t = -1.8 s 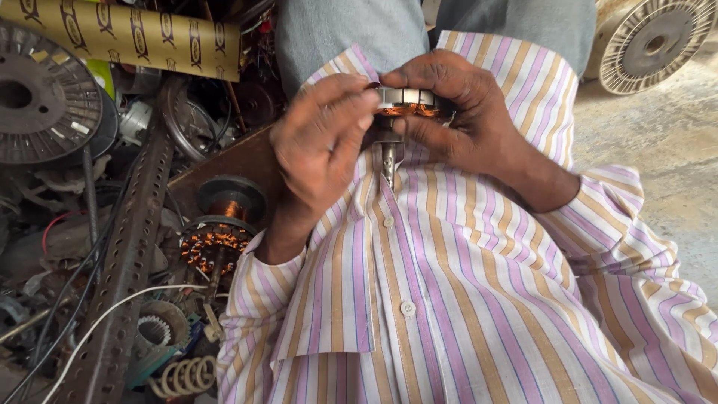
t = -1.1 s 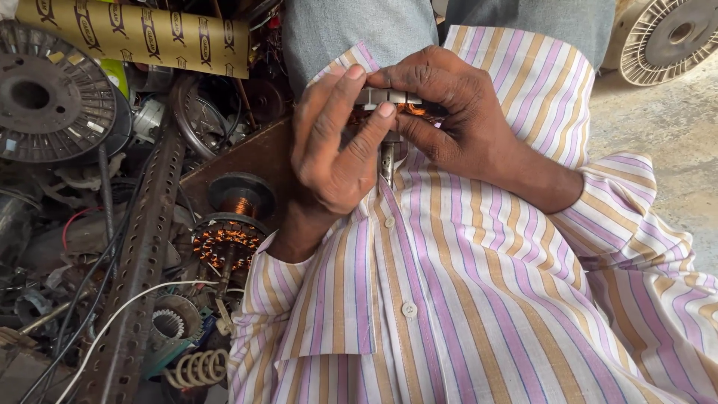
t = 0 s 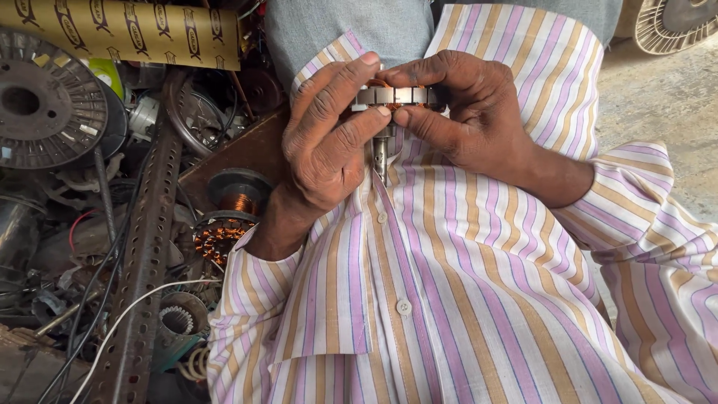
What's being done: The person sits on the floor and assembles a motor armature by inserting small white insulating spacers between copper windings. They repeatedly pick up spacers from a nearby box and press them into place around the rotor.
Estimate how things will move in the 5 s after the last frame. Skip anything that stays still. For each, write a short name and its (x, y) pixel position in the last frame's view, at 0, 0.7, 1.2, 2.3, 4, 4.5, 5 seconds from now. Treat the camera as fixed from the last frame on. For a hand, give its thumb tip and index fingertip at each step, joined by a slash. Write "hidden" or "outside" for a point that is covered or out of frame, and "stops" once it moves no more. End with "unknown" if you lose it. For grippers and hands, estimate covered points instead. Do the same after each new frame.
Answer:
copper-wound motor armature: (388, 99) (387, 100) (379, 90) (378, 95) (381, 112) (387, 96) (387, 100)
left hand: (371, 118)/(388, 111) (374, 119)/(377, 110) stops
right hand: (405, 119)/(400, 86) (404, 124)/(399, 82) (403, 125)/(403, 100) (413, 146)/(398, 104) (403, 135)/(391, 98) (428, 121)/(423, 76) (412, 137)/(406, 74)

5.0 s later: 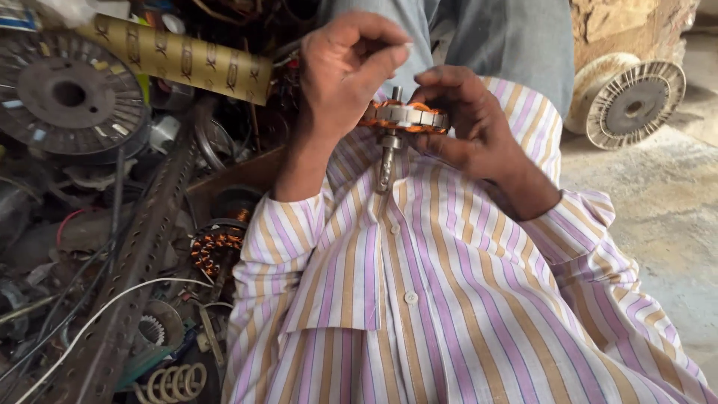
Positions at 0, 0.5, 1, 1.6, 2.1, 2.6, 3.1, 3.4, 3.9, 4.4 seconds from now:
copper-wound motor armature: (396, 118) (406, 148) (406, 148) (406, 148) (416, 110) (409, 107) (410, 98) stops
small white insulating spacer: hidden (424, 108) (413, 112) (401, 112) hidden hidden hidden hidden (408, 109) (414, 104)
left hand: (400, 52)/(400, 39) (411, 100)/(416, 88) (407, 113)/(403, 83) (396, 112)/(391, 87) (368, 126)/(364, 121) (404, 136)/(406, 129) (408, 131)/(410, 123) (395, 111)/(391, 101) (400, 123)/(407, 111) (409, 115)/(413, 105)
right hand: (415, 146)/(417, 94) (438, 105)/(439, 96) (421, 115)/(420, 110) (415, 120)/(408, 105) (409, 133)/(411, 92) (425, 123)/(417, 92) (421, 114)/(425, 90) (417, 116)/(425, 93) stops

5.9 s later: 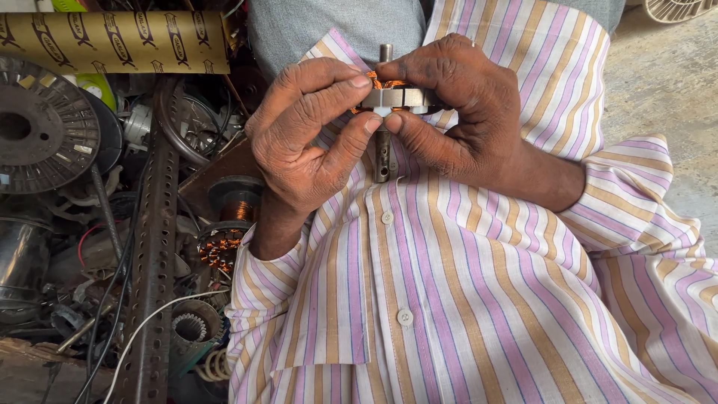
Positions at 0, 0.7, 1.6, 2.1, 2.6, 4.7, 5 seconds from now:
copper-wound motor armature: (387, 97) (363, 91) (388, 97) (412, 90) (389, 124) (353, 149) (357, 149)
left hand: (380, 120)/(361, 86) (373, 171)/(353, 153) (363, 108)/(368, 101) (373, 99)/(390, 83) (354, 113)/(357, 105) unknown
right hand: (389, 122)/(389, 75) (387, 165)/(399, 116) (389, 115)/(385, 67) (398, 99)/(389, 59) (427, 132)/(434, 81) (388, 138)/(379, 113) (387, 137)/(378, 113)

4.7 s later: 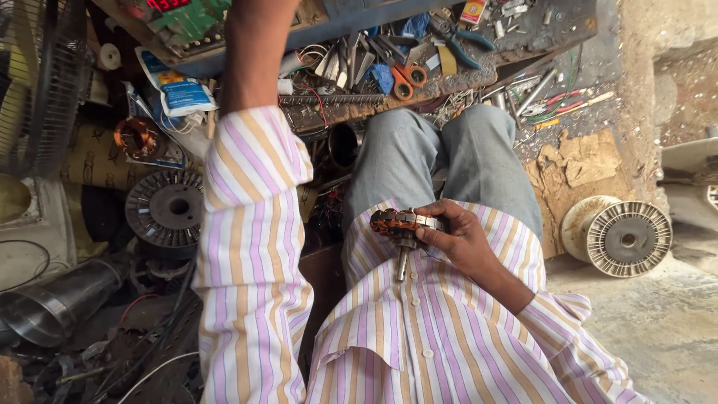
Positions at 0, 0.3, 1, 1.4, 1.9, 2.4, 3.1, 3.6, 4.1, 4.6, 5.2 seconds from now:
copper-wound motor armature: (405, 223) (406, 225) (424, 228) (424, 228) (424, 228) (418, 213) (421, 199) (422, 197) (423, 197) (423, 196) (423, 202)
small white insulating spacer: hidden hidden (454, 193) (454, 195) (455, 190) (440, 198) (420, 209) (423, 202) (423, 202) (422, 198) (422, 210)
right hand: (420, 234)/(418, 219) (420, 235)/(417, 220) (463, 198)/(466, 188) (460, 202)/(463, 193) (457, 198)/(460, 190) (417, 232)/(418, 203) (431, 215)/(431, 195) (426, 214)/(430, 194) (425, 213)/(429, 193) (426, 210)/(428, 190) (425, 218)/(427, 198)

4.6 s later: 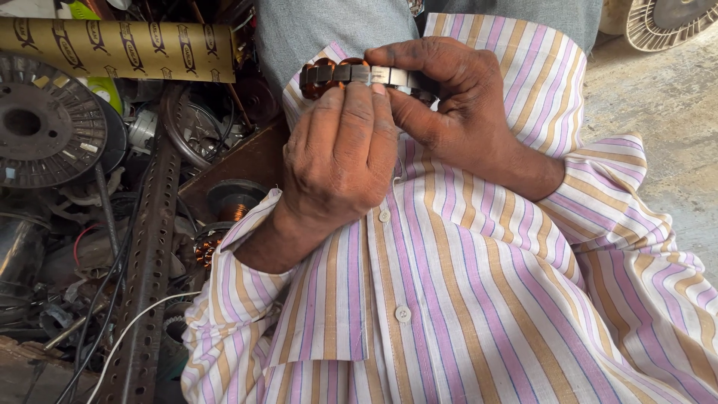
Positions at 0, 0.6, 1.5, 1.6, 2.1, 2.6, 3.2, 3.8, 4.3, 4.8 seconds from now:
copper-wound motor armature: (369, 77) (371, 94) (356, 115) (356, 110) (367, 84) (360, 113) (354, 104) (356, 98) (354, 108) (348, 101)
small white insulating spacer: (369, 82) (374, 103) (358, 124) (357, 115) hidden hidden hidden hidden hidden hidden
left hand: (375, 101)/(376, 86) (368, 106)/(357, 79) (356, 125)/(340, 101) (353, 117)/(339, 93) (347, 105)/(358, 88) (346, 120)/(340, 79) (361, 107)/(334, 92) (362, 108)/(336, 89) (355, 111)/(336, 91) (357, 138)/(339, 100)
right hand: (382, 98)/(377, 59) (382, 114)/(378, 78) (367, 134)/(361, 98) (366, 126)/(361, 90) (374, 106)/(362, 61) (395, 128)/(375, 87) (365, 118)/(365, 82) (391, 137)/(392, 106) (392, 123)/(369, 116) (378, 153)/(373, 135)

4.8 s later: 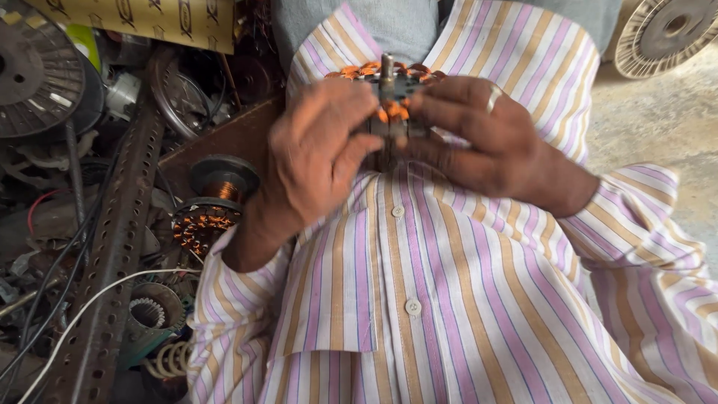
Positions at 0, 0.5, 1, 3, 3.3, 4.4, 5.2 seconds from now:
copper-wound motor armature: (387, 97) (393, 75) (406, 85) (388, 123) (388, 121) (430, 124) (430, 124)
small white insulating spacer: hidden hidden hidden hidden hidden (466, 66) (462, 48)
left hand: (386, 137)/(375, 95) (378, 146)/(372, 103) (366, 146)/(360, 108) unknown
right hand: (404, 154)/(405, 136) (404, 142)/(421, 132) (392, 158)/(415, 107) (402, 140)/(396, 93) (397, 136)/(390, 85) (476, 78)/(482, 54) (468, 67)/(474, 52)

